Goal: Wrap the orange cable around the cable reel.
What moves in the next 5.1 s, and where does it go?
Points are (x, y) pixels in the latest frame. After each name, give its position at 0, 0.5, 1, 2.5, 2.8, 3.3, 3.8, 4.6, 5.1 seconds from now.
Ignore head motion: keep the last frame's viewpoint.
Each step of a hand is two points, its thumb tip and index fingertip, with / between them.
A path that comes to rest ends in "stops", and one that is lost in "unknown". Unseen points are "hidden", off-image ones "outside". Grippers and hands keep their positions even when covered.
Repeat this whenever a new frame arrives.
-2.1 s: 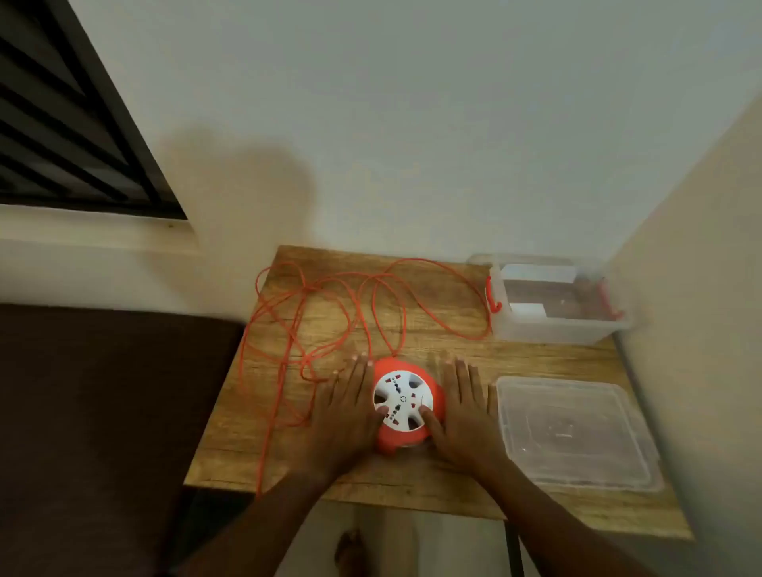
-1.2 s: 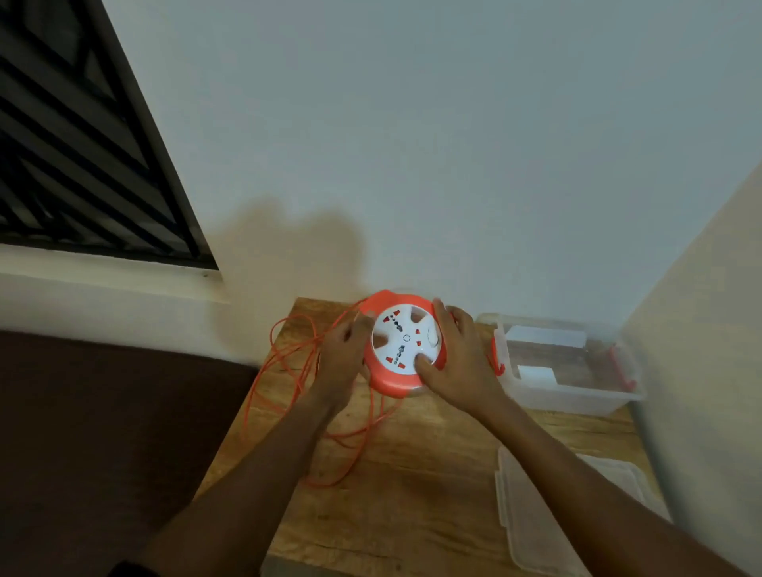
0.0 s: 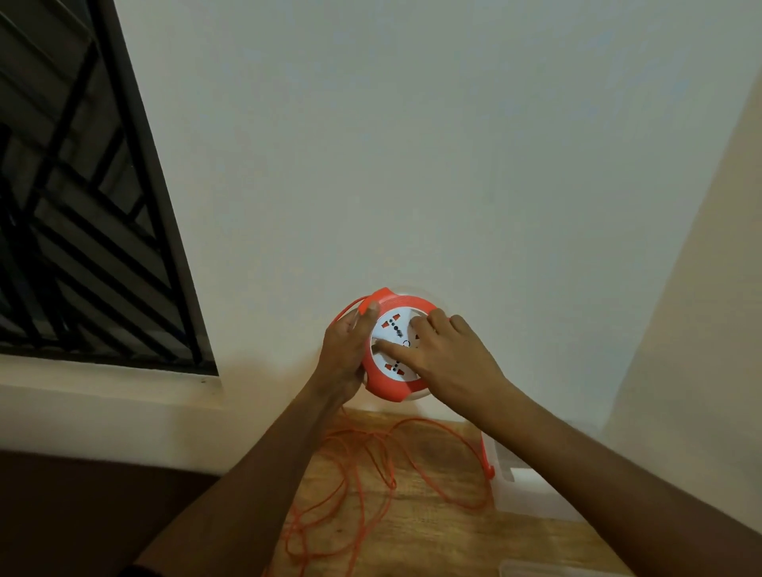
orange and white cable reel: (402, 344) (421, 341) (410, 340) (402, 355) (391, 359) (389, 361) (400, 350) (401, 355) (407, 349)
orange cable: (355, 476) (361, 471) (360, 468) (346, 493) (338, 493) (337, 496) (337, 497) (335, 494) (337, 500)
left hand: (374, 307)/(377, 305) (387, 305)/(395, 305) (379, 302)/(388, 303) (376, 314)/(384, 323) (370, 314)/(381, 323) (371, 317)/(384, 325) (370, 312)/(377, 318) (383, 313)/(394, 321) (376, 310)/(386, 314)
right hand: (420, 388)/(390, 340) (398, 337)/(427, 305) (415, 373)/(386, 324) (397, 362)/(411, 335) (405, 388)/(378, 358) (393, 385)/(370, 332) (392, 348)/(407, 316) (413, 379)/(376, 338) (390, 349)/(407, 316)

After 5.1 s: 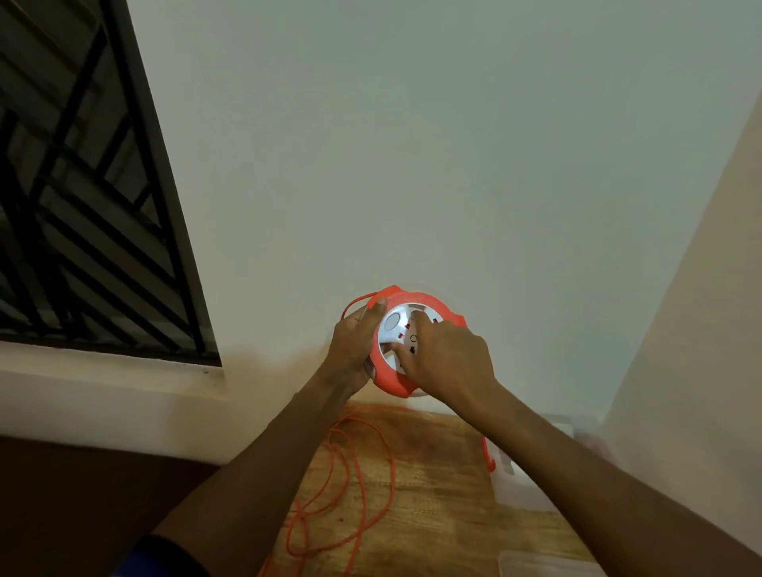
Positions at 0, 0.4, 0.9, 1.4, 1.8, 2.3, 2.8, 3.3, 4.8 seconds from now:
orange and white cable reel: (412, 340) (401, 353) (406, 348) (401, 357) (399, 356) (404, 342) (402, 353) (402, 351) (401, 363)
left hand: (382, 302)/(391, 306) (379, 312)/(387, 318) (383, 310)/(391, 314) (382, 313)/(389, 317) (381, 314)/(392, 321) (379, 302)/(387, 305) (384, 307)/(393, 313) (384, 306)/(396, 309) (391, 317)/(404, 327)
right hand: (395, 340)/(413, 308) (413, 387)/(378, 348) (391, 356)/(407, 315) (425, 387)/(390, 358) (433, 387)/(390, 353) (402, 363)/(402, 322) (439, 391)/(395, 352) (435, 369)/(399, 337) (407, 383)/(395, 354)

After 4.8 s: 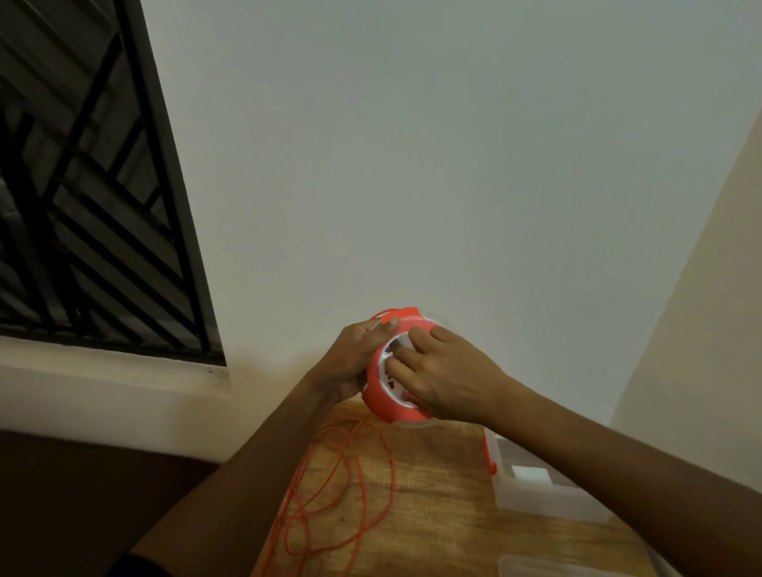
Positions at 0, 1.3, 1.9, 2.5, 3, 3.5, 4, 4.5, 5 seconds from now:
right hand: (410, 384)/(399, 356) (400, 357)/(414, 333) (430, 416)/(393, 376) (403, 328)/(423, 309) (416, 398)/(393, 360) (408, 340)/(426, 329) (415, 400)/(396, 365) (409, 359)/(413, 340) (397, 372)/(408, 332)

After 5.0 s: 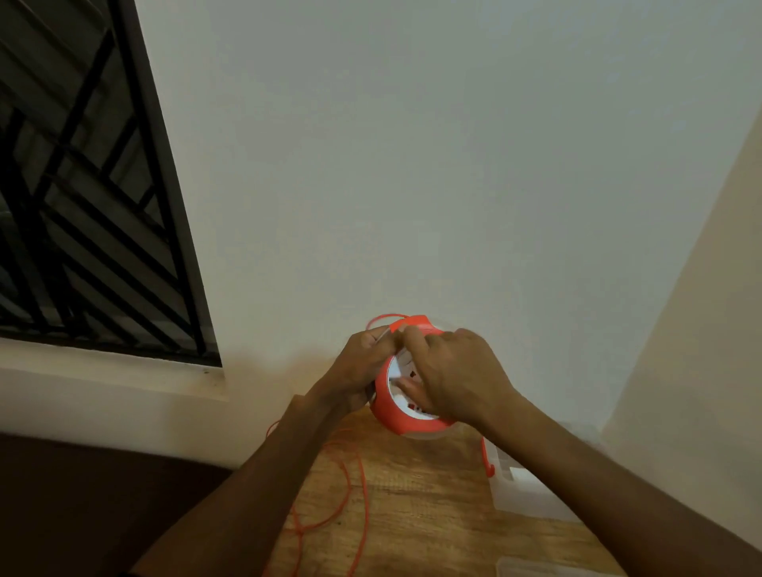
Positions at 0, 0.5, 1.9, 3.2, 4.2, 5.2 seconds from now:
orange and white cable reel: (412, 376) (410, 366) (421, 360) (426, 368) (418, 365) (421, 374)
orange cable: (341, 504) (339, 500) (343, 494) (353, 493) (333, 490) (308, 481)
left hand: (401, 327)/(412, 336) (396, 317)/(407, 326) (405, 313)/(416, 318) (421, 323)/(429, 324) (410, 319)/(420, 326) (408, 323)/(420, 330)
right hand: (395, 376)/(407, 335) (415, 382)/(411, 350) (428, 403)/(396, 368) (438, 398)/(407, 360) (409, 390)/(398, 338) (402, 367)/(412, 328)

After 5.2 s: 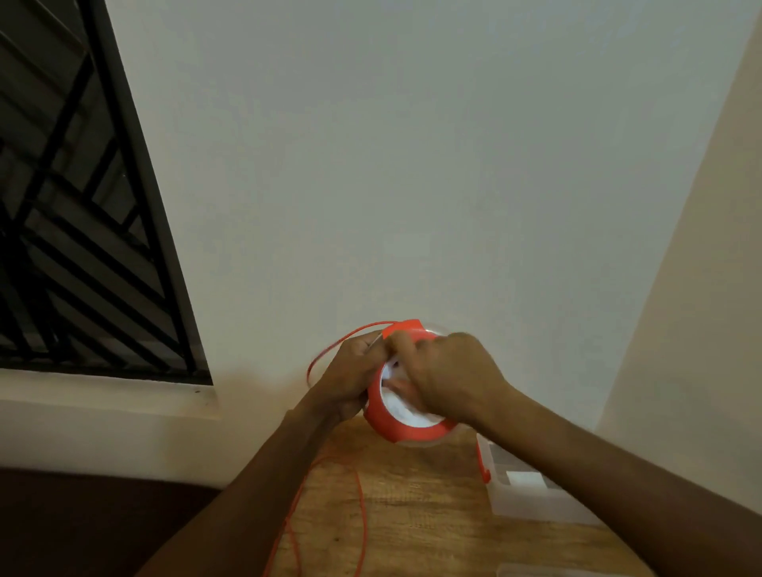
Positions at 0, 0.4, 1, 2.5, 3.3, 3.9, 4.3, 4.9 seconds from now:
orange and white cable reel: (410, 383) (400, 374) (407, 388) (397, 370) (393, 370) (397, 376) (390, 373) (408, 372)
orange cable: (300, 500) (307, 479) (302, 493) (303, 477) (293, 498) (331, 496) (318, 490) (351, 482)
left hand: (395, 333)/(407, 340) (381, 328)/(393, 335) (390, 339)/(404, 348) (374, 327)/(387, 329) (371, 324)/(384, 328) (376, 330)/(386, 333) (372, 326)/(381, 327) (389, 327)/(398, 332)
right hand: (390, 377)/(399, 338) (412, 399)/(395, 365) (393, 376)/(404, 348) (414, 415)/(384, 372) (402, 419)/(378, 371) (380, 374)/(379, 329) (417, 425)/(386, 376) (405, 358)/(424, 349)

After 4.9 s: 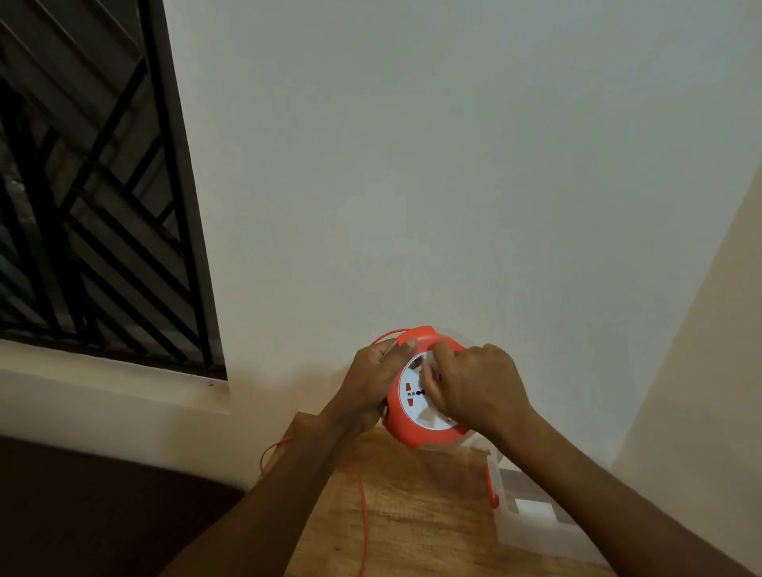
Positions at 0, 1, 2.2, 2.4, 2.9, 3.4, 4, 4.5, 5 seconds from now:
orange cable: (361, 494) (330, 365) (331, 523) (311, 530) (301, 394) (330, 383) (309, 498) (307, 495) (304, 513)
left hand: (410, 340)/(418, 345) (410, 334)/(414, 340) (395, 340)/(401, 341) (403, 345)/(411, 350) (404, 349)/(412, 355) (405, 347)/(415, 355) (400, 342)/(408, 347) (395, 340)/(405, 347) (397, 344)/(400, 348)
right hand: (424, 373)/(444, 366) (404, 360)/(417, 329) (421, 427)/(408, 381) (407, 425)/(403, 369) (412, 392)/(421, 369) (409, 413)/(413, 362) (419, 423)/(409, 390) (406, 419)/(400, 366) (407, 352)/(426, 337)

